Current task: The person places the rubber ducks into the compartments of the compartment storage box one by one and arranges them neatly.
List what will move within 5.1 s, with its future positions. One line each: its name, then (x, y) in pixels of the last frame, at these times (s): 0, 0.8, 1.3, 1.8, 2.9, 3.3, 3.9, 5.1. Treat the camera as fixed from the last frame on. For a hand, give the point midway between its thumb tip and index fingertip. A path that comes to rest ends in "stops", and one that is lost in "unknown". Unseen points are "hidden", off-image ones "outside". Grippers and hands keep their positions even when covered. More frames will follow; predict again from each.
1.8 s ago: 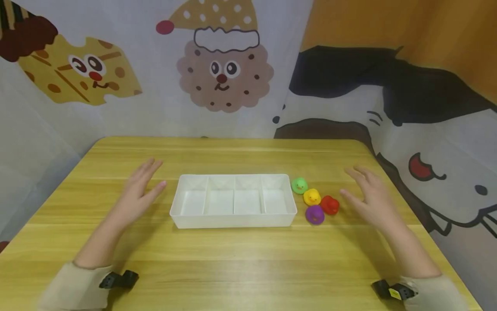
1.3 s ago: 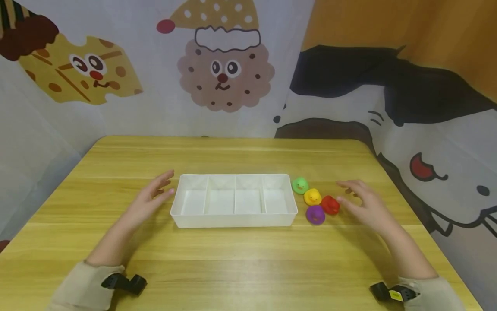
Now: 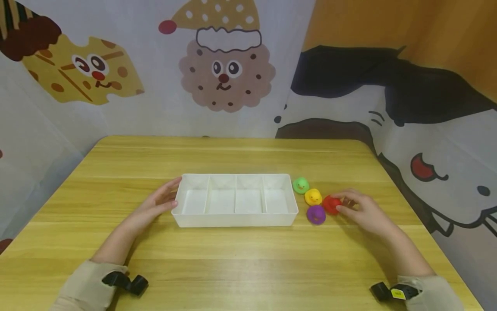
red rubber duck: (332, 206) (333, 198) (326, 193) (311, 191) (267, 189) (247, 189) (217, 191) (196, 190)
right hand: (336, 204) (337, 196) (330, 193) (314, 189) (266, 188) (245, 188) (214, 190) (192, 188)

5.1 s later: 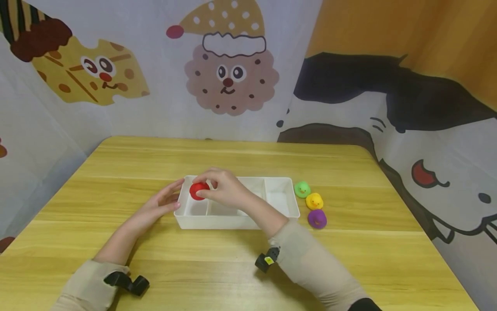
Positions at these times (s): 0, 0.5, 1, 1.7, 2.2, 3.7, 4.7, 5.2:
red rubber duck: (200, 191) (199, 192) (199, 194) (198, 197) (198, 200) stops
right hand: (196, 189) (195, 190) (195, 191) (193, 194) (193, 197) (202, 189) (245, 196) (276, 201)

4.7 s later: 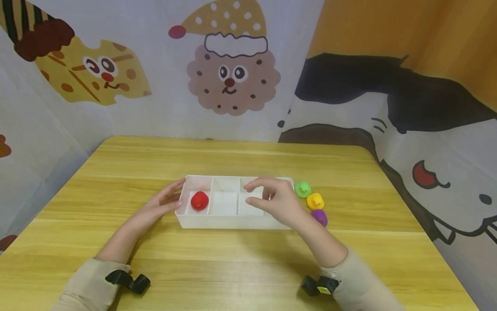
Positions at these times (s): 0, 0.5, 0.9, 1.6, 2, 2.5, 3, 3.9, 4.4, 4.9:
purple rubber duck: (319, 219) (319, 219) (319, 219) (319, 219) (319, 219) (317, 219) (318, 220) (320, 212) (313, 206) (295, 196)
right hand: (246, 196) (277, 201) (300, 202) (321, 210) (322, 213) (321, 218) (321, 219) (324, 211) (317, 205) (299, 197)

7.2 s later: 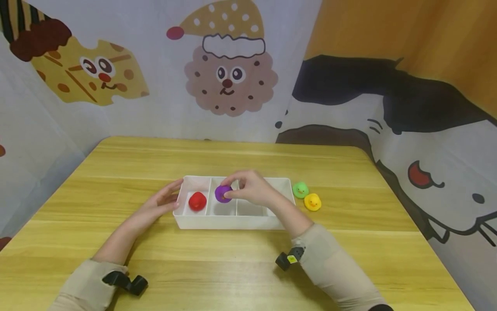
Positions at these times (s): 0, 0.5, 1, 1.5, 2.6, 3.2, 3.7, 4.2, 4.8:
right hand: (223, 192) (222, 196) (222, 199) (221, 201) (260, 185) (294, 188) (311, 193) (315, 198) (314, 200)

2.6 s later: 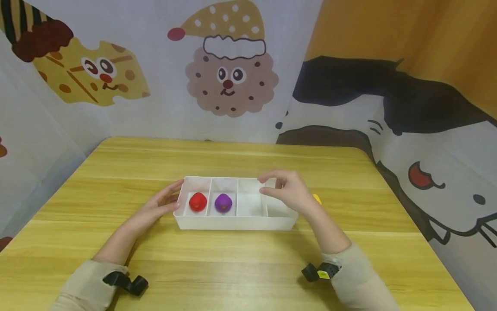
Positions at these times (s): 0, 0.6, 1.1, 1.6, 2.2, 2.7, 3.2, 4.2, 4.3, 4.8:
yellow rubber duck: (317, 200) (317, 200) (317, 200) (312, 203) (312, 203) (315, 199) (312, 192) (271, 194) (268, 194) (255, 195)
right hand: (261, 186) (295, 188) (311, 193) (315, 198) (315, 201) (318, 196) (315, 190) (272, 194) (269, 194) (256, 194)

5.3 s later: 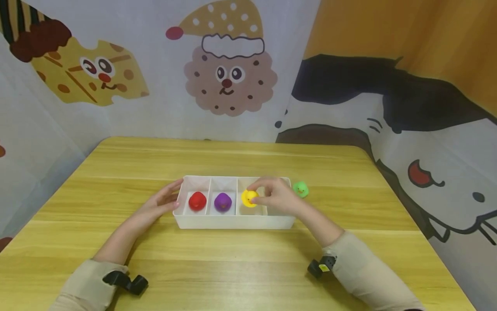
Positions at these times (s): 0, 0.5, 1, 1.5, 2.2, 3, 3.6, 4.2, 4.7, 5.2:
right hand: (250, 197) (250, 199) (250, 201) (250, 202) (258, 192) (300, 183) (307, 184) (303, 186) stops

